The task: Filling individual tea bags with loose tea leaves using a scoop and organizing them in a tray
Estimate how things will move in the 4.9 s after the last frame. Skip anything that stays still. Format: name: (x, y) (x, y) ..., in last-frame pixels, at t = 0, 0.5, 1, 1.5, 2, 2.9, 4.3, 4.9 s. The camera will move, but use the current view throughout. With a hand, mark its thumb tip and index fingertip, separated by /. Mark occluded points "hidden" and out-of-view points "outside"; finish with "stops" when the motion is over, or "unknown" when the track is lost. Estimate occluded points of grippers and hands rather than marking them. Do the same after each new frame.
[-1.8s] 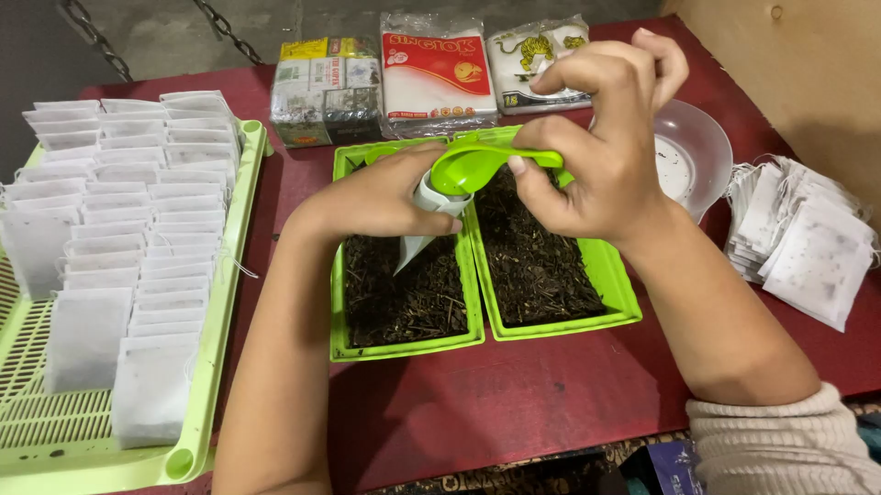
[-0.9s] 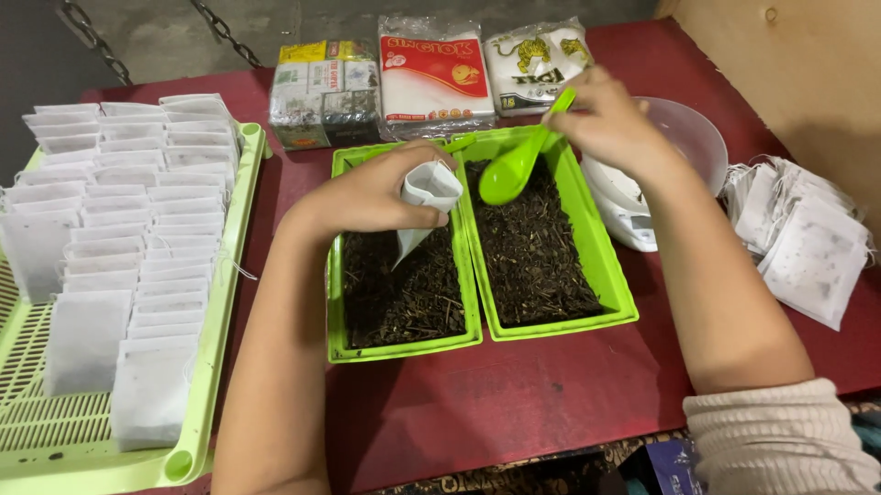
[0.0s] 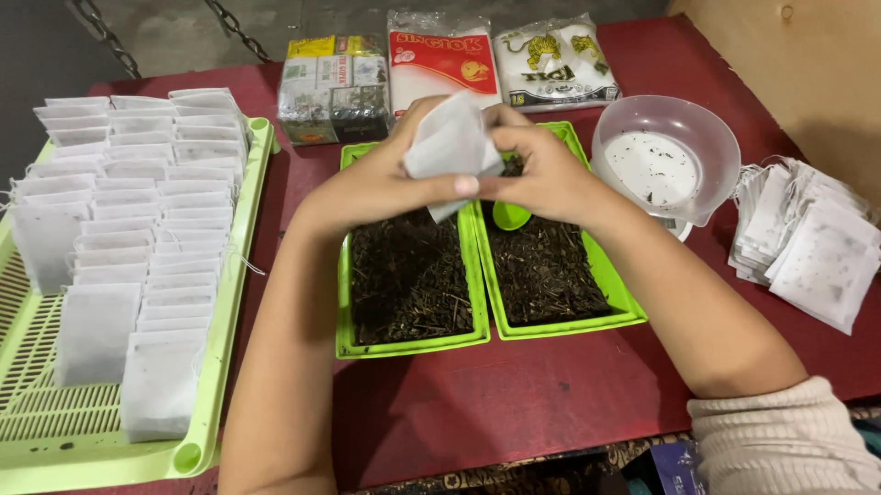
white drawstring tea bag: (452, 154) (464, 142) (465, 133) (475, 136) (478, 148) (463, 137) (457, 134) (450, 144)
left hand: (468, 186)/(467, 100) (458, 166)/(466, 136) (452, 176)/(456, 149) (453, 177)/(449, 150) (451, 182)/(450, 162) (447, 179)/(451, 146) (453, 175)/(453, 125) (449, 161)/(448, 132)
right hand: (468, 190)/(464, 165) (468, 166)/(466, 152) (473, 156)/(467, 144) (464, 165)/(462, 133) (468, 195)/(471, 128) (474, 173)/(470, 132) (471, 155)/(467, 137) (475, 148)/(479, 151)

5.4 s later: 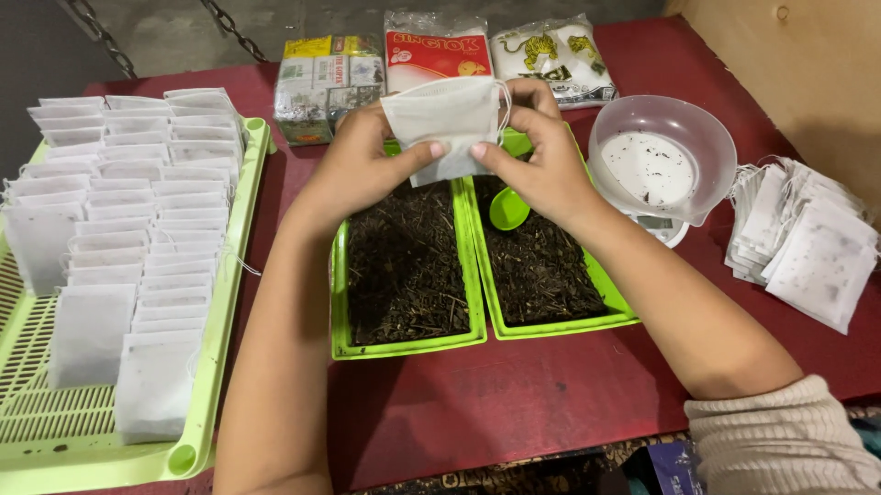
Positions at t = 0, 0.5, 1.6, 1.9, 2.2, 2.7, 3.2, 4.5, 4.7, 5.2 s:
white drawstring tea bag: (445, 128) (441, 108) (475, 110) (650, 84) (715, 110) (666, 145) (671, 147) (655, 153) stops
left hand: (447, 148)/(447, 120) (439, 133)/(443, 106) (454, 154)/(457, 124) (417, 132)/(410, 121) (390, 137)/(386, 134) (385, 157)/(381, 154) (393, 163)/(384, 147) stops
right hand: (475, 147)/(481, 131) (473, 150)/(472, 143) (490, 141)/(495, 139) (648, 119)/(679, 136) (709, 137)/(717, 153) (665, 169)/(690, 186) (690, 153)/(694, 129) outside/(804, 104) outside/(815, 106) outside/(799, 108)

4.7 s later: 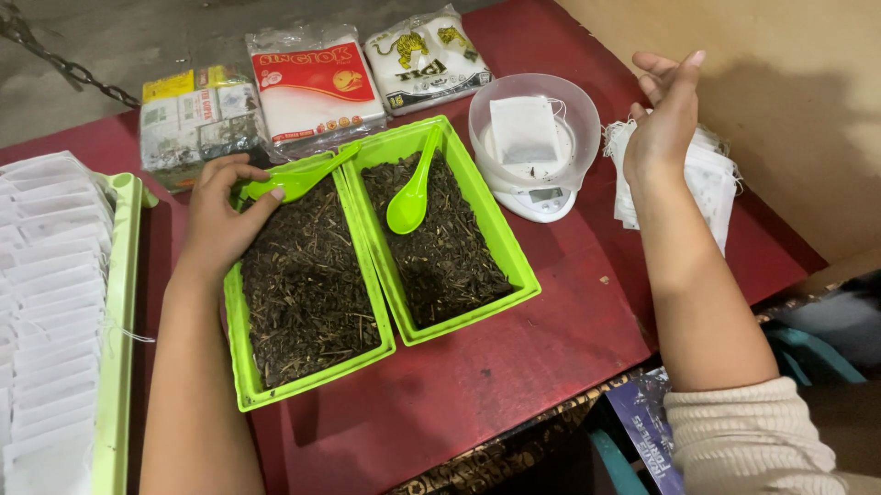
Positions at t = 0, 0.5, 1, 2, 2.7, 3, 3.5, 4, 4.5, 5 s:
white drawstring tea bag: (523, 131) (523, 131) (523, 131) (526, 124) (359, 223) (315, 182) (305, 193) (302, 176) (291, 128) (290, 126)
left hand: (277, 192)/(266, 181) (277, 193)/(267, 181) (277, 192)/(266, 183) (279, 194)/(269, 184) (366, 243)/(372, 218) (316, 200)/(327, 171) (303, 175)/(300, 168) (284, 159)/(288, 146) (305, 188)/(299, 157) (316, 190)/(315, 170)
right hand: (703, 61)/(643, 61) (695, 63)/(632, 65) (552, 100)/(545, 82) (535, 81)/(528, 87) (383, 168)/(379, 174) (364, 146)/(373, 141) (327, 182)/(327, 157) (336, 196)/(320, 142) (327, 186)/(313, 152) (326, 178)/(319, 161)

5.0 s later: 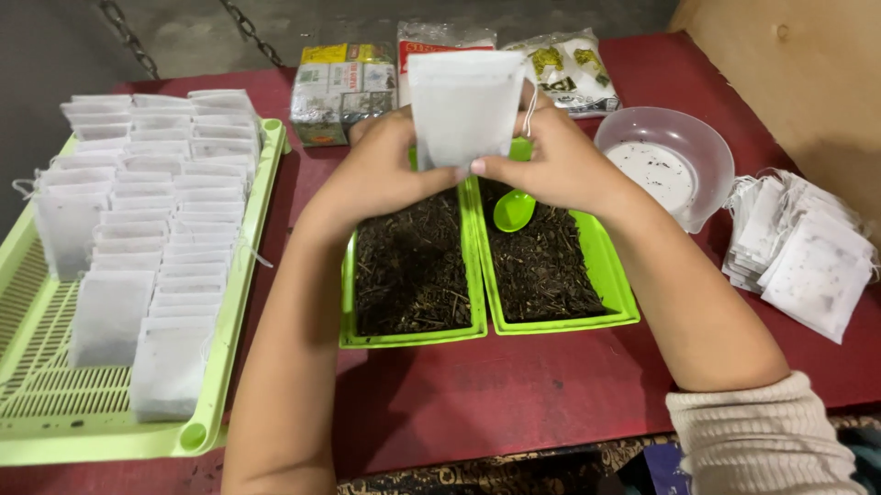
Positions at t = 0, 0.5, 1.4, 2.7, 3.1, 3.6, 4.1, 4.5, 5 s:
white drawstring tea bag: (464, 110) (454, 98) (73, 338) hidden (92, 349) stops
white drawstring tea bag: (818, 278) (818, 278) (818, 278) (818, 278) (818, 278) (818, 278) (818, 278) (819, 273) (654, 210)
left hand: (466, 171)/(464, 154) (432, 165)/(425, 121) (39, 387)/(56, 368) (187, 296)/(133, 239) (464, 230)/(425, 159) (448, 215)/(421, 169) (445, 214)/(414, 171) (451, 226)/(427, 181) (456, 221)/(452, 181)
right hand: (474, 164)/(469, 147) (471, 170)/(458, 143) (482, 279)/(474, 251) (498, 272)/(480, 240) (518, 253)/(504, 215) (589, 200)/(575, 170) (813, 234)/(830, 210) (811, 233)/(817, 218) (689, 168)/(701, 158)

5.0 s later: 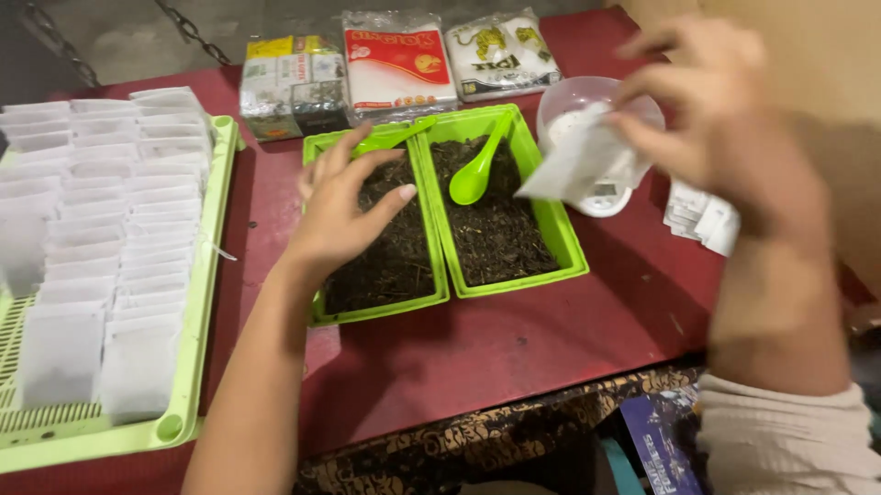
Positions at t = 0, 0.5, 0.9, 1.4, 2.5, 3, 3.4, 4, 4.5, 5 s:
white drawstring tea bag: (578, 159) (370, 193) (367, 178) (357, 174) (397, 209) (405, 206) (396, 207) (392, 220) (397, 214) (387, 209)
left hand: (410, 193)/(404, 158) (369, 160)/(379, 160) (370, 160)/(371, 158) (364, 156)/(362, 160) (389, 192)/(373, 193) (393, 204)/(381, 193) (386, 197)/(379, 192) (391, 205)/(374, 194) (393, 212)/(384, 201) (385, 198)/(380, 190)
right hand: (612, 122)/(621, 113) (390, 170)/(388, 142) (401, 169)/(394, 148) (398, 163)/(404, 154) (416, 198)/(412, 188) (415, 192)/(423, 176) (416, 190)/(422, 179) (416, 201)/(418, 185) (423, 196)/(424, 188) (422, 195)/(421, 185)

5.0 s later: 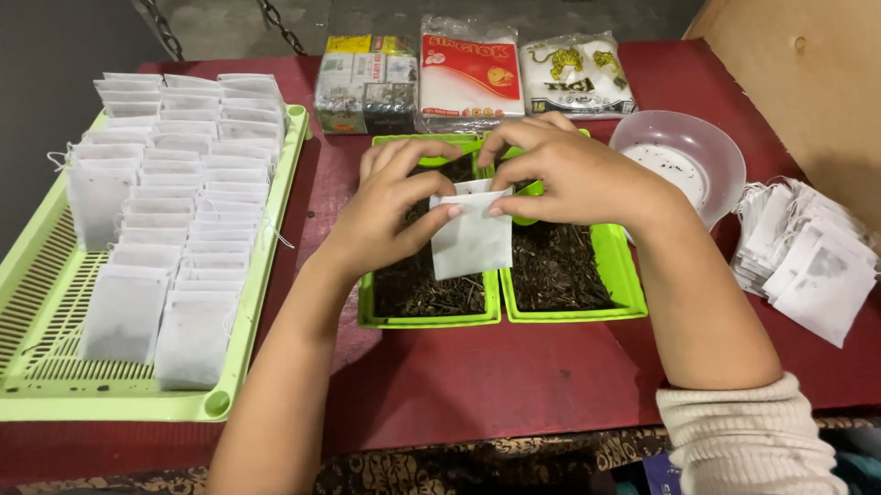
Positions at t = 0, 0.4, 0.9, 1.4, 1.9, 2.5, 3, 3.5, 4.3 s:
white drawstring tea bag: (471, 231) (490, 232) (480, 239) (477, 236) (487, 232) (467, 219) (467, 191) (477, 146) (485, 149)
left hand: (457, 213)/(452, 204) (458, 227)/(457, 220) (458, 223)/(449, 221) (454, 220)/(449, 218) (466, 210)/(459, 207) (458, 177)/(466, 177) (472, 177)/(495, 121) (454, 204)/(478, 102) (469, 202)/(454, 154)
right hand: (494, 215)/(494, 206) (498, 209)/(497, 204) (502, 212)/(495, 210) (501, 209)/(497, 207) (511, 213)/(509, 206) (513, 222)/(503, 205) (497, 204)/(484, 200) (502, 170)/(504, 170) (505, 139)/(527, 176)

